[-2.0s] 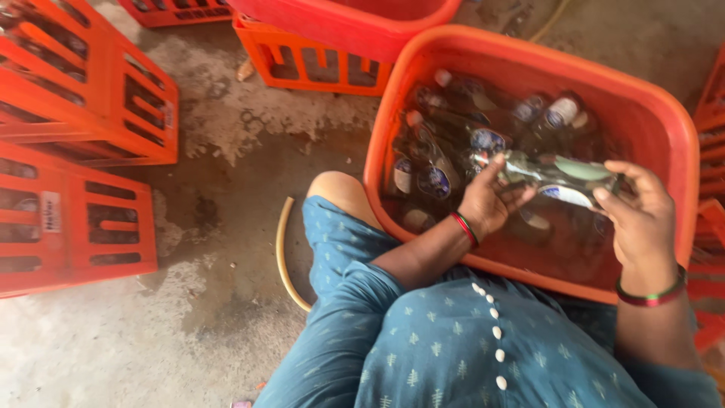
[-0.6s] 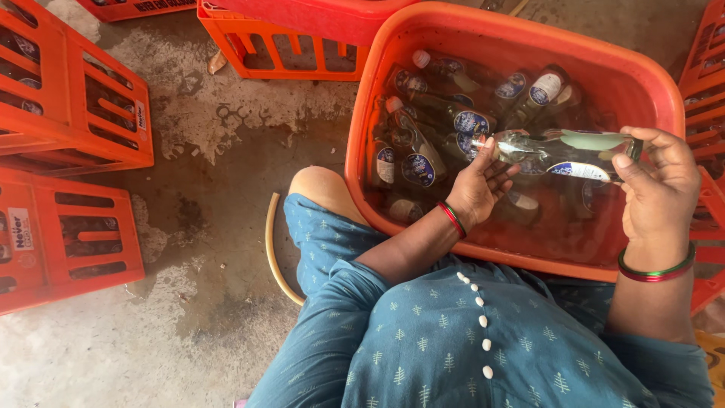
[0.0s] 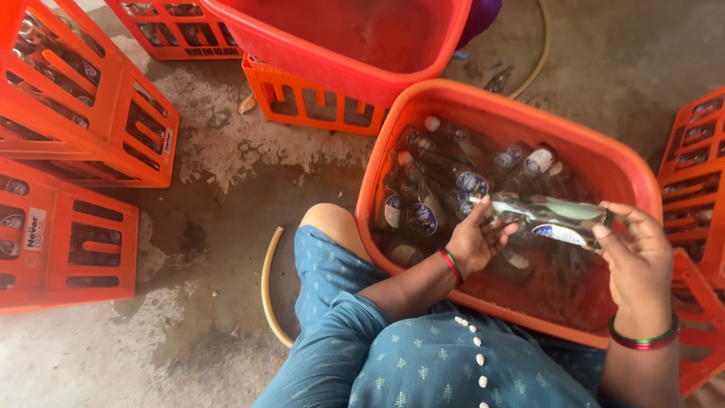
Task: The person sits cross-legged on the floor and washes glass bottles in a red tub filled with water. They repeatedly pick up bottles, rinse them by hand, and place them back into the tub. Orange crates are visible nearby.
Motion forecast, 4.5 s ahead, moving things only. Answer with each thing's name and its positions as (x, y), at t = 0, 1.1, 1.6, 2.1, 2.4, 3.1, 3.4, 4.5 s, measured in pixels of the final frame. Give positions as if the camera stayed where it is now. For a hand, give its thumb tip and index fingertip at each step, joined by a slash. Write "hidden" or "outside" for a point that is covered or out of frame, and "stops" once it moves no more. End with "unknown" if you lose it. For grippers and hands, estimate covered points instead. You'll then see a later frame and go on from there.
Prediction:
clear glass soda bottle with blue and white label: (549, 220) (553, 220) (560, 214) (572, 221) (565, 228) (525, 218) (514, 209) (514, 234)
left hand: (484, 200)/(500, 208) (485, 199)/(498, 212) (487, 198)/(507, 218) (493, 196)/(510, 232) (495, 203)/(499, 236) (538, 232)/(537, 198) (537, 217)/(515, 185) (511, 247)/(512, 248)
right hand: (599, 231)/(612, 209) (607, 231)/(620, 212) (589, 234)/(618, 201) (646, 219)/(643, 218) (649, 224)/(623, 236) (575, 225)/(535, 227) (561, 239)/(570, 223) (514, 262)/(517, 236)

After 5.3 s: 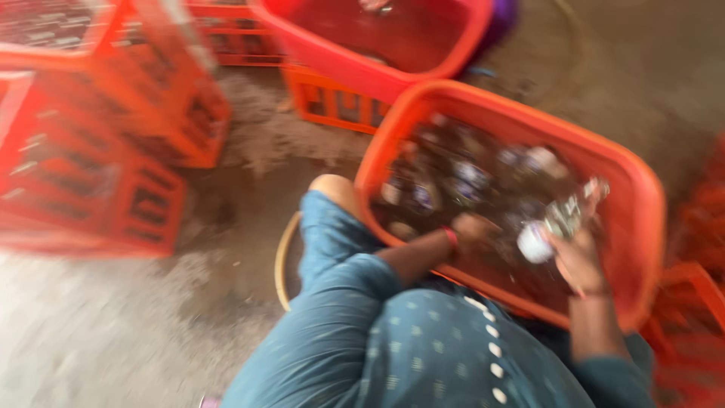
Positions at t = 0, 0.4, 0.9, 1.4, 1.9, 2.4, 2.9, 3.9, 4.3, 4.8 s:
clear glass soda bottle with blue and white label: (560, 220) (581, 207) (572, 203) (540, 206) (546, 201) (553, 196) (591, 163) (565, 206) (595, 189) (590, 208)
left hand: (498, 225)/(504, 223) (495, 218)/(500, 217) (498, 209)/(500, 208) (502, 173)/(529, 186) (490, 168)/(529, 184) (494, 172)/(523, 190) (494, 158)/(543, 191) (504, 159)/(540, 169) (507, 152)/(548, 166) (505, 166)/(548, 185)
right hand: (543, 226)/(562, 201) (560, 219)/(586, 191) (549, 219)/(581, 191) (542, 237)/(547, 193) (549, 221)/(549, 179) (552, 213)/(541, 159) (627, 147)/(625, 140) (594, 247)/(605, 204) (661, 220)/(627, 200) (655, 243)/(621, 220)

